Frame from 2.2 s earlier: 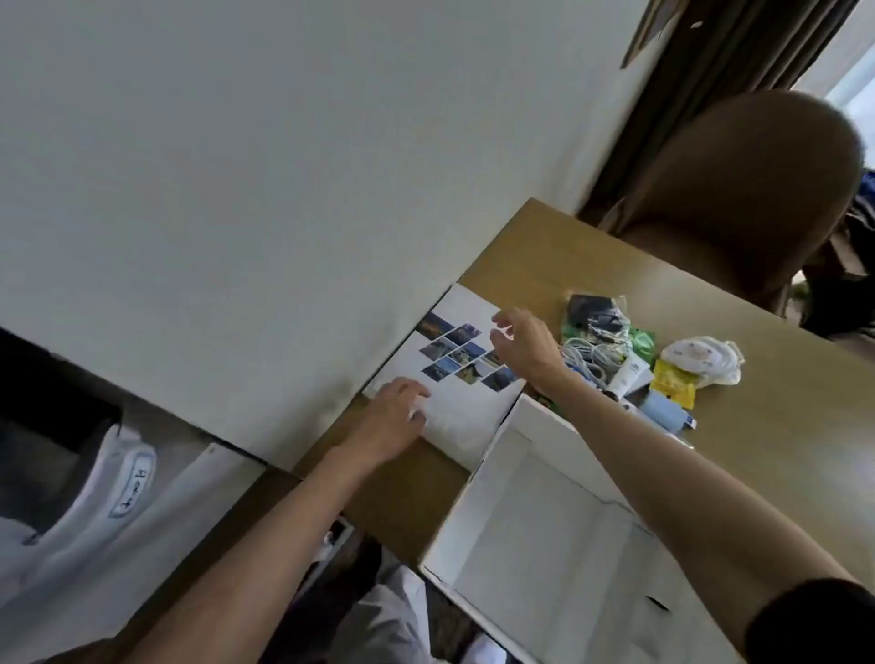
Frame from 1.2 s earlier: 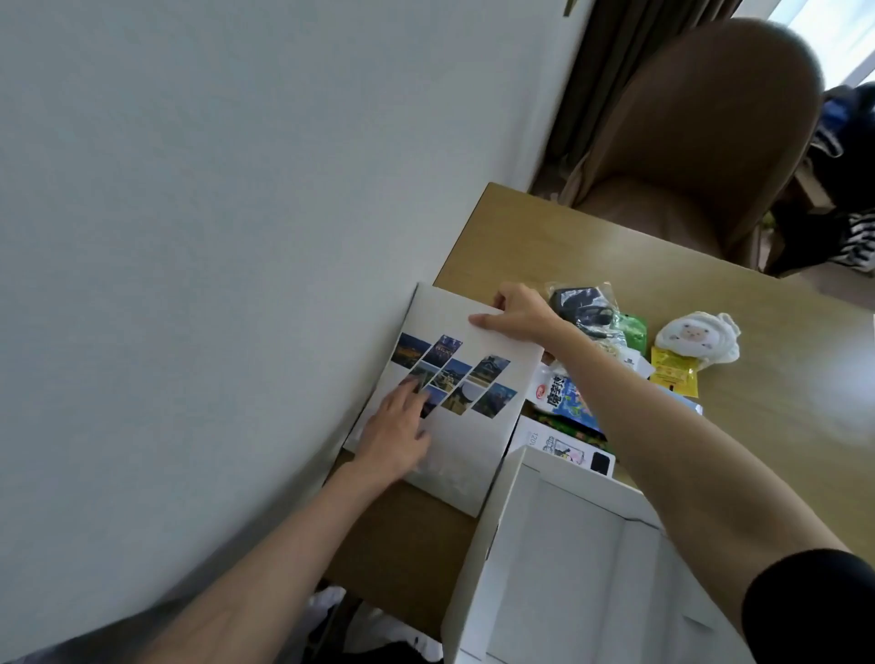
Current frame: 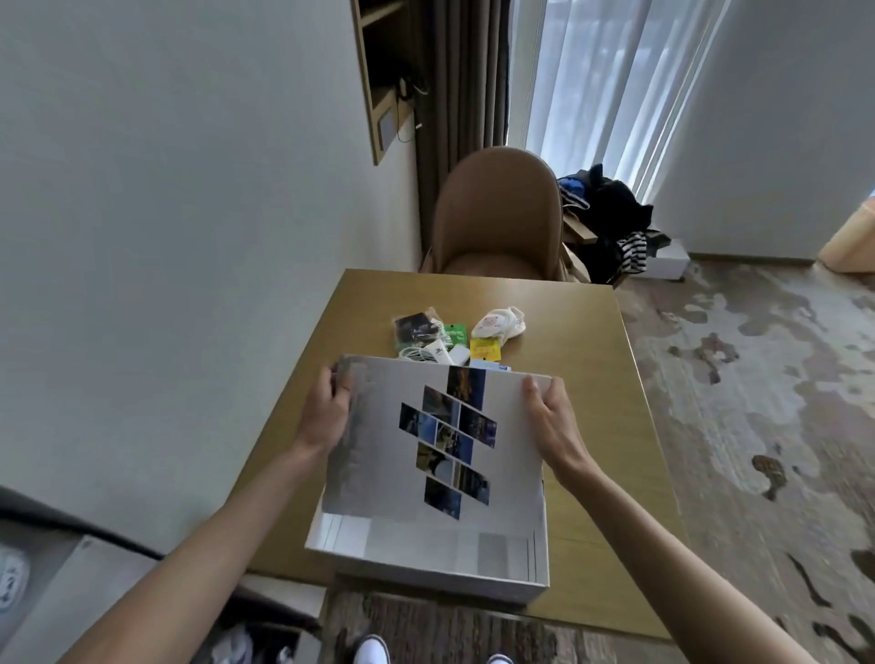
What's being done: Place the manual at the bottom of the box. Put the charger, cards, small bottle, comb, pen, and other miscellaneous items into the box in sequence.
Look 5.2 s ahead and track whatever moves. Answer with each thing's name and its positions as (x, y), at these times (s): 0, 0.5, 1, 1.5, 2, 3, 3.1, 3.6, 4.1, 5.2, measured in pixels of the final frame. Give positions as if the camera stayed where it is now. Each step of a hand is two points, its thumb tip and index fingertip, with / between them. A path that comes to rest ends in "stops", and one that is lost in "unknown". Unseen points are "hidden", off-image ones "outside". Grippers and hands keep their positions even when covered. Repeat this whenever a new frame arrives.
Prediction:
white manual with photo cover: (437, 441) (436, 496) (439, 510) stops
light blue charger: hidden (462, 392) (462, 392) (462, 392) (465, 391) (534, 361) (529, 360) (474, 467) (466, 491) (515, 585)
light blue charger: (487, 366) (487, 366) (487, 366) (487, 366) (487, 366) (496, 361) (496, 349) (414, 443) (421, 502) (465, 573)
left hand: (354, 365)/(356, 371) (376, 422)/(373, 419) (399, 481)/(413, 455) (400, 430)/(411, 426) (398, 371)/(405, 376) (490, 365)/(494, 351) (494, 357)/(496, 339) (424, 457)/(418, 431) (415, 512)/(426, 480) (451, 572)/(472, 552)
right hand: (530, 375)/(530, 392) (504, 425)/(514, 442) (474, 474)/(472, 463) (461, 400)/(457, 401) (469, 398)/(466, 384) (530, 363)/(539, 350) (525, 359)/(534, 351) (476, 478)/(460, 457) (454, 496)/(455, 484) (495, 577)/(476, 555)

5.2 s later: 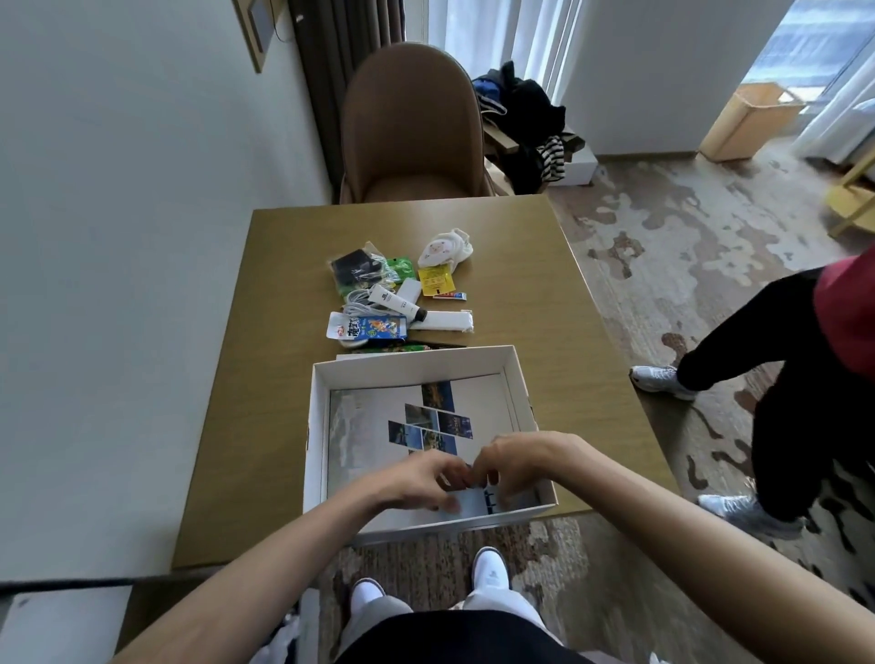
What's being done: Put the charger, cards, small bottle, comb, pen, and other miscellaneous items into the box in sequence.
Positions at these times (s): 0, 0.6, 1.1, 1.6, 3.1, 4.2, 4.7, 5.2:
blue and white snack packet: (366, 327) (366, 327) (376, 321) (371, 323) (381, 502) stops
small white tube with black cap: (395, 303) (395, 303) (395, 304) (400, 290) (428, 401) (363, 384) stops
round white earbud case: hidden hidden hidden hidden (350, 333) (353, 329) (356, 335) (339, 316)
white card box with cartoon print: (377, 356) (377, 356) (377, 356) (377, 356) hidden (372, 361) (377, 378) (395, 330)
left hand: (458, 505)/(472, 481) (411, 380)/(418, 375) (359, 319)/(360, 300) (342, 317)/(339, 322) (376, 448)/(381, 438) (345, 338)/(346, 330) (357, 340)/(347, 325) (345, 319)/(336, 318)
right hand: (500, 498)/(476, 482) (473, 366)/(465, 368) (422, 306)/(417, 302) (411, 300)/(413, 287) (449, 419)/(439, 399) (394, 355)/(392, 347) (385, 378)/(381, 359) (395, 333)/(395, 324)

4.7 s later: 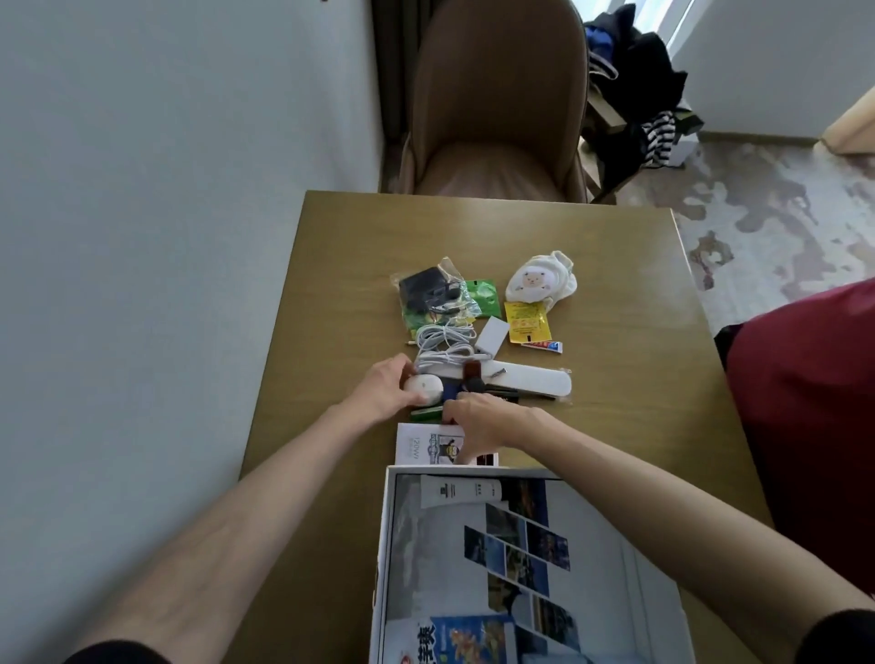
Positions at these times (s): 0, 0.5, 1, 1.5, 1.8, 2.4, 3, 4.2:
round white earbud case: (424, 389) (410, 373) (400, 495) (512, 513) (529, 514) (489, 504) (487, 508) (476, 519)
white card box with cartoon print: (444, 446) (480, 405) (530, 531) (534, 534) (547, 523) (544, 497) (547, 509) (557, 518)
left hand: (426, 399)/(414, 374) (419, 383)/(406, 377) (425, 498)/(397, 481) (492, 528)/(504, 507) (510, 527)/(521, 511) (489, 526)/(487, 509) (485, 528)/(484, 503) (445, 353)/(444, 337)
right hand: (459, 460)/(453, 425) (488, 423)/(486, 407) (551, 569)/(539, 535) (553, 576)/(544, 516) (558, 576)/(556, 518) (578, 542)/(557, 505) (545, 550)/(536, 501) (529, 390)/(528, 375)

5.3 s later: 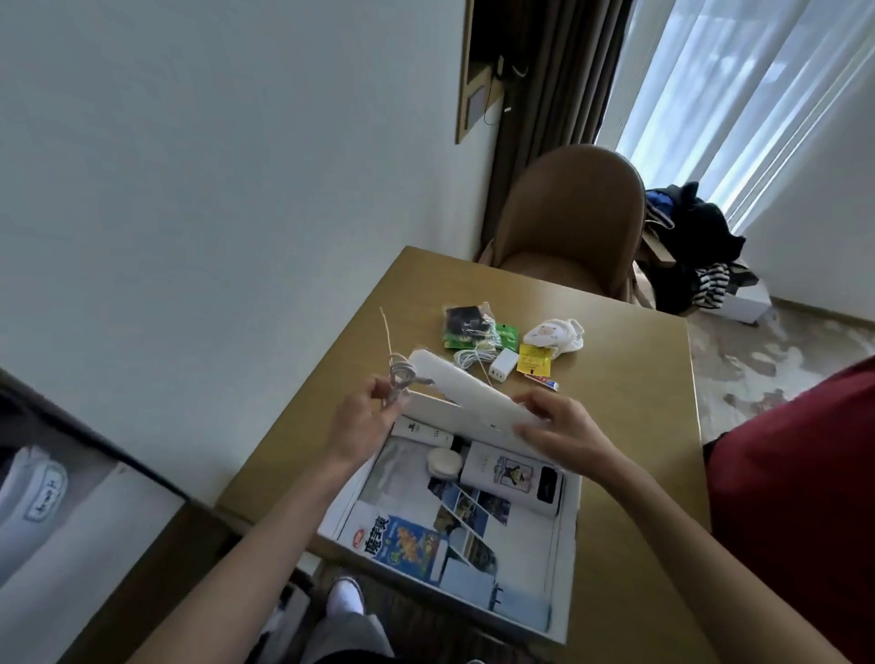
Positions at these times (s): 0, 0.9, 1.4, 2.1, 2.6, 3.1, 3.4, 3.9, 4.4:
long flat white packet: (479, 400) (488, 447) (481, 453) stops
coiled white cable: (402, 374) (449, 441) (433, 474) (414, 486) stops
coiled white cable: (474, 357) (474, 357) (474, 357) (474, 357) (474, 357) (469, 341) (499, 332) (492, 389) (414, 466)
black comb: (460, 388) (460, 388) (460, 388) (460, 388) (460, 388) (474, 396) (471, 376) (454, 361) (422, 409)
left hand: (407, 394)/(399, 399) (422, 451)/(414, 446) (412, 479)/(418, 462) (426, 417)/(439, 418) (439, 368)/(444, 372) (444, 381)/(446, 367) (443, 370)/(441, 366) (413, 390)/(403, 383) (383, 424)/(374, 419)
right hand: (516, 428)/(506, 405) (498, 469)/(494, 449) (428, 480)/(427, 478) (485, 418)/(485, 410) (490, 372)/(487, 360) (478, 345)/(474, 339) (497, 340)/(498, 334) (495, 384)/(479, 391) (426, 491)/(421, 490)

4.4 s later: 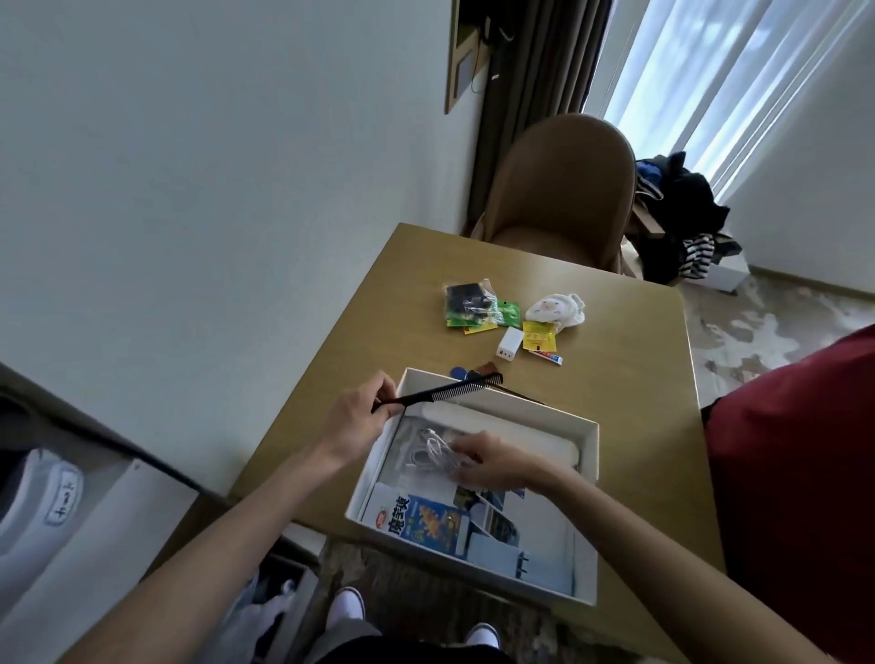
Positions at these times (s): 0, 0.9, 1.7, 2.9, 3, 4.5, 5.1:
coiled white cable: (437, 449) (419, 453) (436, 462) stops
black comb: (444, 392) (443, 407) (479, 464) (490, 466) stops
white charger: (510, 344) (510, 344) (510, 344) (510, 344) (510, 344) (554, 362) (561, 391)
keys with blue fob and brown strap: (473, 372) (473, 372) (473, 372) (473, 372) (473, 372) (483, 378) (478, 342)
left hand: (400, 408)/(392, 403) (404, 413)/(401, 407) (447, 459)/(446, 451) (450, 404)/(453, 405) (456, 392)/(460, 392) (493, 377)/(481, 361) (475, 321)/(471, 327)
right hand: (449, 472)/(444, 472) (427, 469)/(432, 454) (499, 478)/(492, 471) (522, 431)/(523, 424) (530, 411)/(528, 406) (550, 349)/(562, 345) (561, 388)/(569, 369)

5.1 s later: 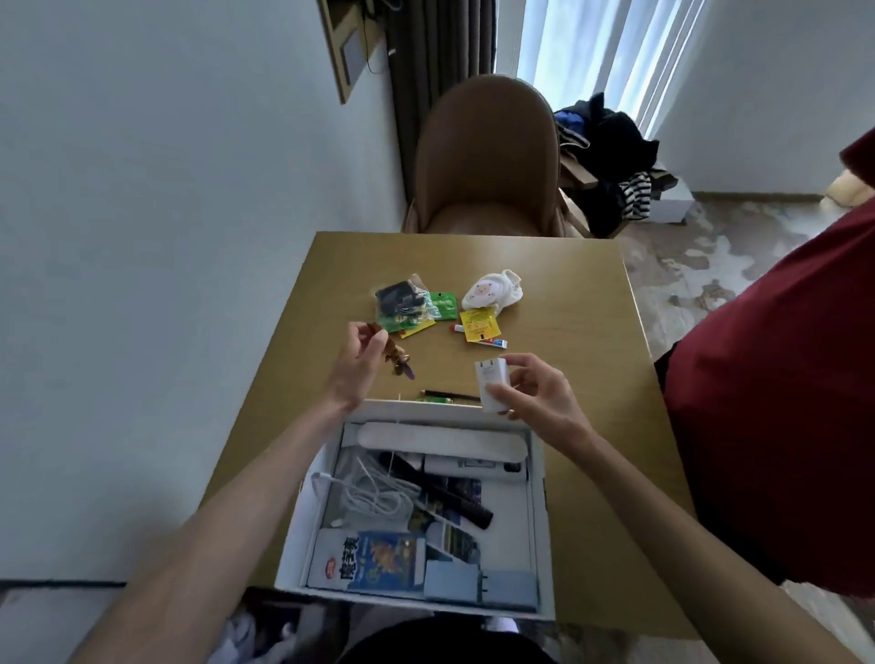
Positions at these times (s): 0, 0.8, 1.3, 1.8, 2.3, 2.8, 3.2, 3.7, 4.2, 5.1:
white charger: (494, 385) (394, 570) (402, 574) stops
keys with blue fob and brown strap: (394, 353) (352, 404) (473, 450) (491, 524) (485, 536) (501, 537) stops
thin black pen: (451, 396) (451, 396) (451, 396) (451, 396) (451, 396) (451, 396) (451, 396) (448, 393) (488, 340) (483, 457)
green snack stick: (435, 400) (435, 400) (435, 400) (435, 400) (435, 400) (435, 400) (435, 400) (423, 401) (427, 399) (443, 429)
left hand: (386, 331)/(385, 338) (357, 406)/(356, 415) (477, 454)/(476, 447) (471, 491)/(472, 485) (442, 489)/(456, 476) (424, 446)/(428, 446) (386, 357)/(397, 354) (418, 389)/(420, 383) (412, 400)/(413, 392) (419, 439)/(427, 422)
right hand: (487, 386)/(496, 360) (390, 580)/(386, 559) (496, 474)/(490, 466) (504, 478)/(500, 466) (498, 522)/(491, 511) (484, 431)/(477, 429) (469, 373)/(461, 370) (469, 392)/(462, 392) (487, 340)/(485, 339) (477, 455)/(473, 454)

